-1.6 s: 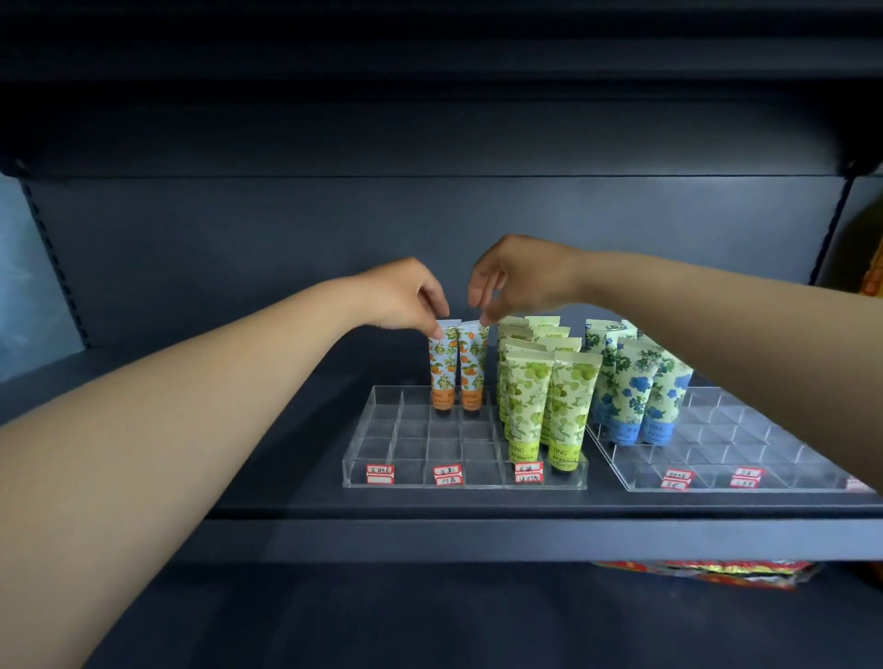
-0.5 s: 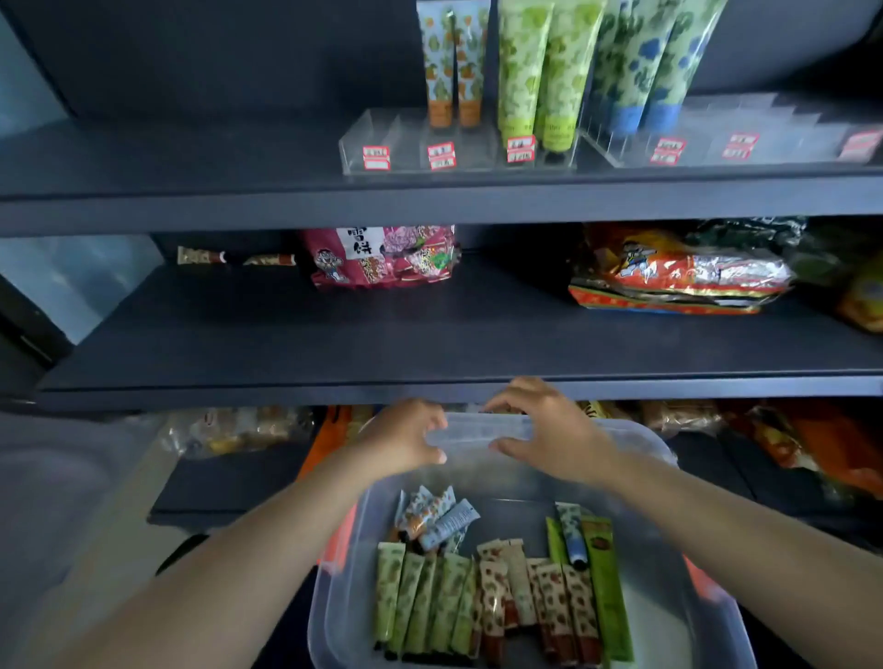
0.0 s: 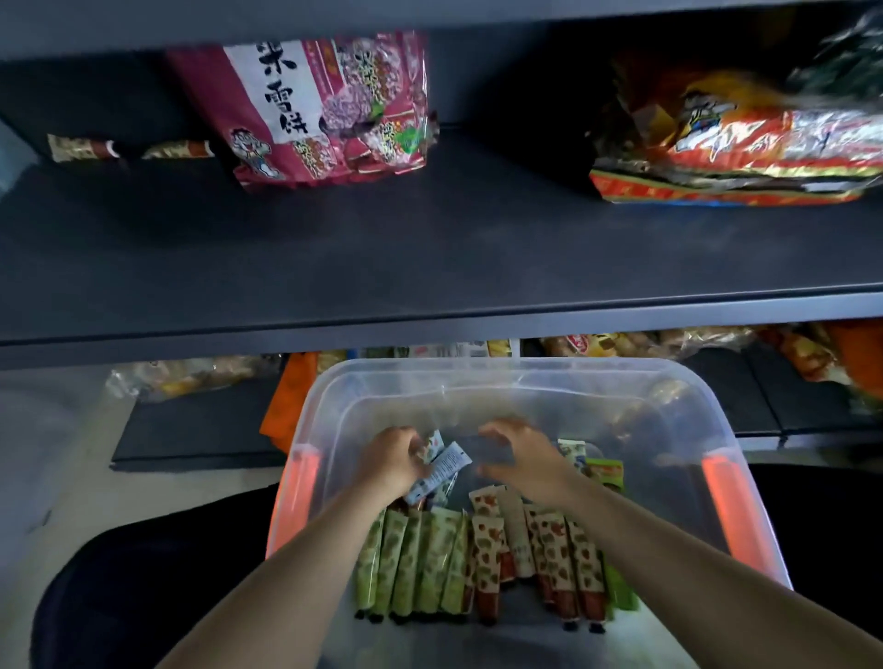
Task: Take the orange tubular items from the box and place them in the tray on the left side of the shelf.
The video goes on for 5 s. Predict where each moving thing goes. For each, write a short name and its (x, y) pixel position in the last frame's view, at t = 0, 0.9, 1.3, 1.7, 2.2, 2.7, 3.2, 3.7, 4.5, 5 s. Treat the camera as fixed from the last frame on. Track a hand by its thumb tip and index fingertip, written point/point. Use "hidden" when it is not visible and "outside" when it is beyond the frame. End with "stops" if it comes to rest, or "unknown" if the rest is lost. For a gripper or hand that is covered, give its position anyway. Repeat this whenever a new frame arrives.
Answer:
orange-patterned hand cream tube: (429, 448) (423, 454) (423, 452) (434, 412) outside outside outside outside outside outside
orange-patterned hand cream tube: (437, 473) (437, 478) (472, 456) (513, 425) hidden hidden outside outside outside outside
left hand: (432, 464)/(423, 451) (418, 464)/(422, 451) (428, 455)/(427, 448) (442, 415)/(417, 416) unknown
right hand: (474, 464)/(476, 431) (459, 473)/(481, 475) (488, 448)/(492, 454) (513, 389)/(506, 383) unknown

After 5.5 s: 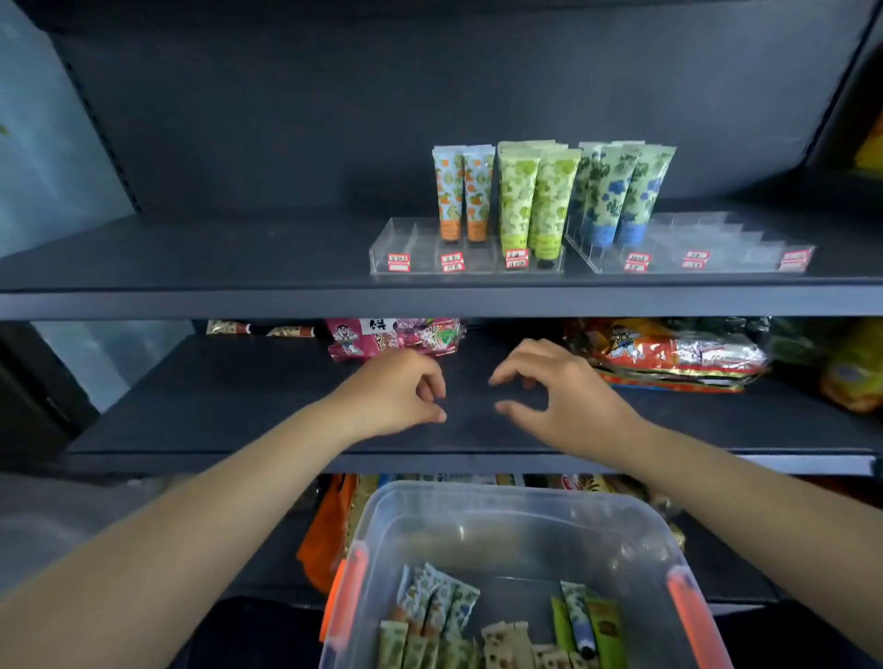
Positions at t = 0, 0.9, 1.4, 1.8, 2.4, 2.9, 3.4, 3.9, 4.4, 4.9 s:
orange-patterned hand cream tube: (418, 592) (418, 592) (427, 591) (433, 595) (443, 561) (453, 432) (423, 145) (444, 183) (447, 210) (449, 210)
orange-patterned hand cream tube: (439, 607) (439, 607) (438, 614) (444, 618) (490, 573) (546, 446) (502, 139) (479, 185) (477, 206) (483, 211)
left hand: (448, 418)/(446, 402) (427, 589)/(431, 586) (421, 590)/(431, 590) (423, 606)/(428, 591) (453, 559)/(448, 543) (461, 430)/(463, 413) (423, 117)/(428, 100) (443, 159)/(448, 147) (457, 187)/(452, 173) (459, 173)/(449, 167)
right hand: (495, 405)/(491, 385) (453, 596)/(457, 569) (442, 606)/(448, 575) (448, 611)/(454, 603) (496, 558)/(497, 547) (545, 423)/(533, 413) (508, 92)/(500, 81) (475, 146)/(465, 137) (469, 171)/(461, 158) (463, 164)/(457, 150)

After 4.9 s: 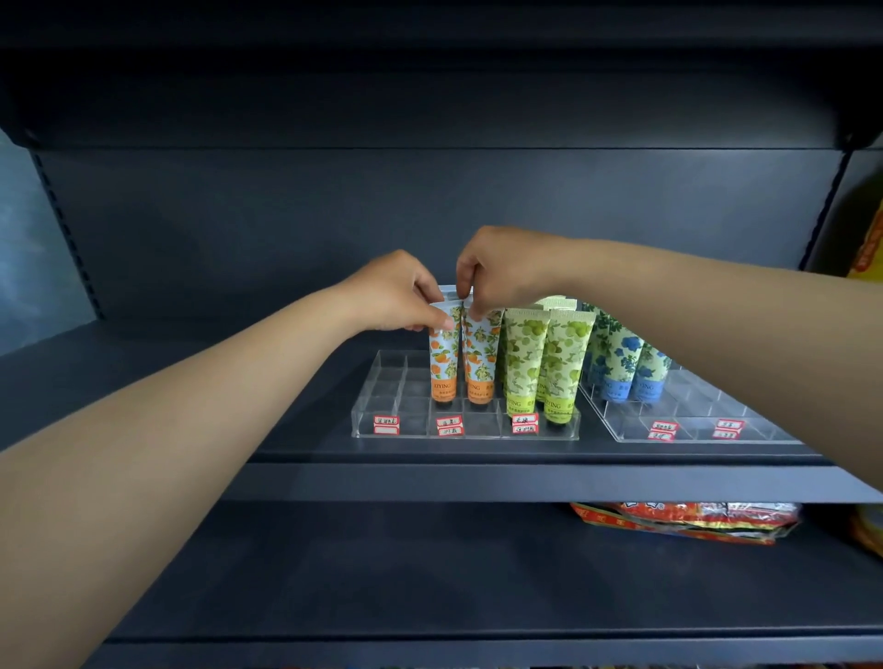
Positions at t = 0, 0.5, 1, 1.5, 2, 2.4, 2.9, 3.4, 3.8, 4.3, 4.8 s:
left hand: (458, 326)/(446, 315) (452, 324)/(444, 303) (437, 479)/(433, 436) outside outside outside outside outside outside outside outside
right hand: (462, 316)/(454, 297) (470, 300)/(460, 276) (525, 504)/(516, 464) outside outside outside outside outside outside outside outside

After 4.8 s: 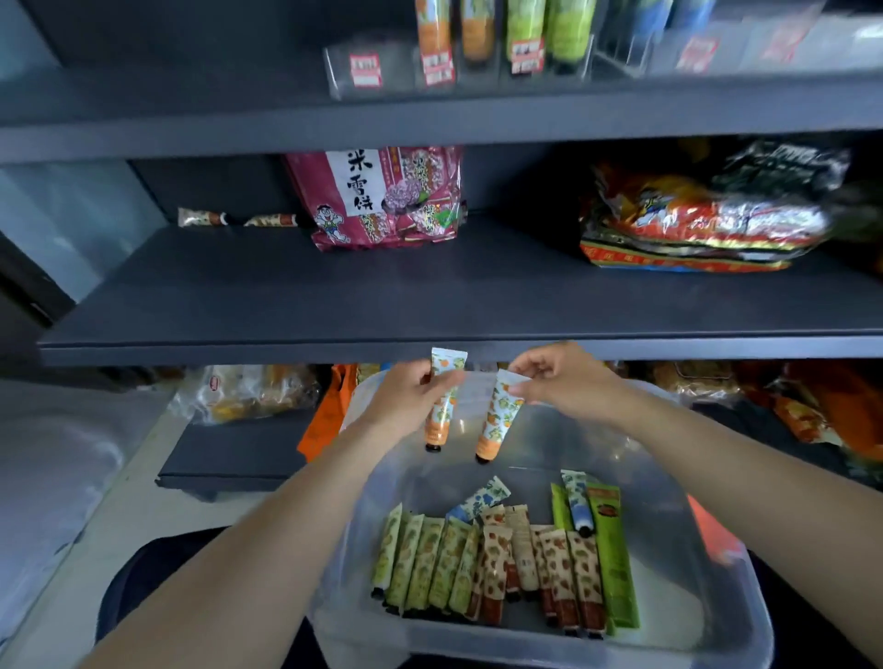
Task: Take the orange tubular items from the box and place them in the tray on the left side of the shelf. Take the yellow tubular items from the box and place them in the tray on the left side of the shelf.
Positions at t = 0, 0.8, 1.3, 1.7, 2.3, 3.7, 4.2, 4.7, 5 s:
orange-patterned hand cream tube: (443, 399) outside outside (430, 6) (431, 4) hidden hidden hidden hidden
orange-patterned hand cream tube: (499, 415) outside outside outside outside hidden hidden hidden hidden
yellow-green hand cream tube: (466, 570) (466, 570) (466, 570) (466, 570) (466, 570) (466, 570) (467, 568) (482, 567) (495, 539)
left hand: (464, 371)/(439, 395) outside outside outside outside (455, 534)/(453, 511) (452, 546)/(453, 522) (451, 545)/(462, 523) (451, 543)/(463, 520)
right hand: (506, 389)/(502, 384) outside outside outside outside (488, 527)/(483, 494) (483, 538)/(476, 526) (492, 545)/(489, 543) (505, 522)/(500, 515)

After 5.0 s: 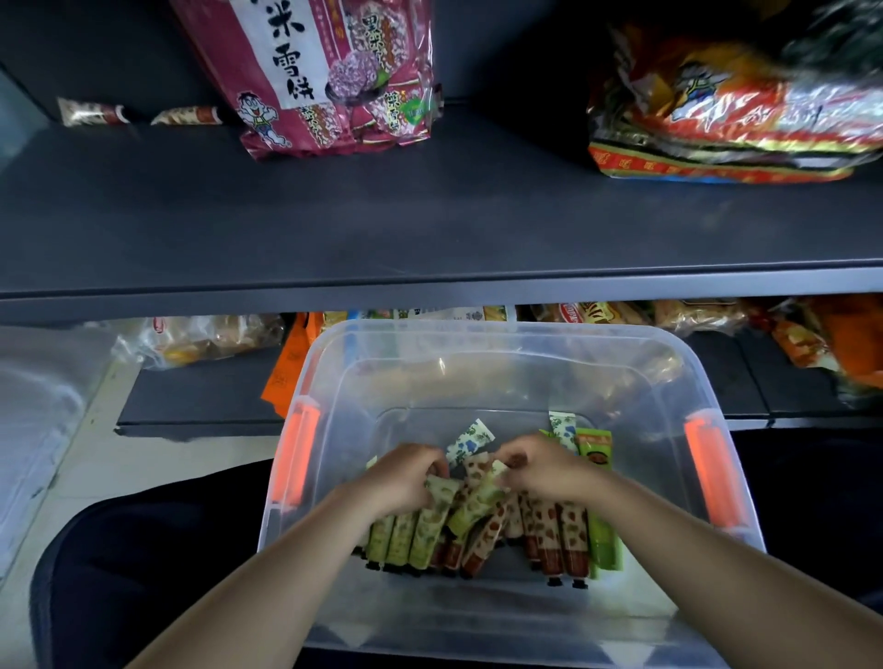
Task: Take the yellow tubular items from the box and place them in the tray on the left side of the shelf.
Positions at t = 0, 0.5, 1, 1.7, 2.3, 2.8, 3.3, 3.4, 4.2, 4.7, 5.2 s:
yellow-green hand cream tube: (432, 523) (420, 434) hidden outside outside outside outside outside outside stops
yellow-green hand cream tube: (479, 499) (496, 409) hidden outside outside outside outside outside outside stops
left hand: (431, 497)/(445, 472) (416, 416)/(423, 400) unknown
right hand: (490, 479)/(483, 471) (496, 378)/(491, 372) unknown

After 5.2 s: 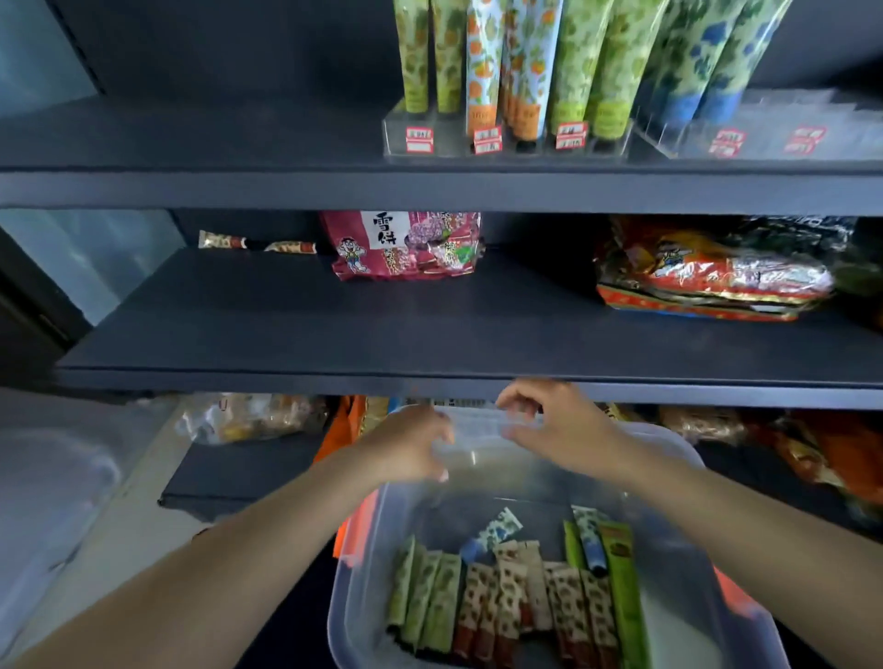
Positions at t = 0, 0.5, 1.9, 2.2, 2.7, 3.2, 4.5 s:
yellow-green hand cream tube: (421, 599) (421, 599) (436, 589) (466, 511) (495, 274) outside (403, 23)
yellow-green hand cream tube: (441, 603) (441, 603) (469, 594) (506, 525) (543, 275) outside (441, 22)
left hand: (446, 469)/(450, 438) (433, 555)/(437, 539) (451, 572)/(448, 549) (474, 497)/(472, 473) (505, 266)/(508, 239) outside (398, 3)/outside
right hand: (502, 427)/(496, 409) (473, 569)/(483, 564) (483, 580)/(482, 562) (511, 506)/(504, 492) (534, 258)/(528, 239) outside outside

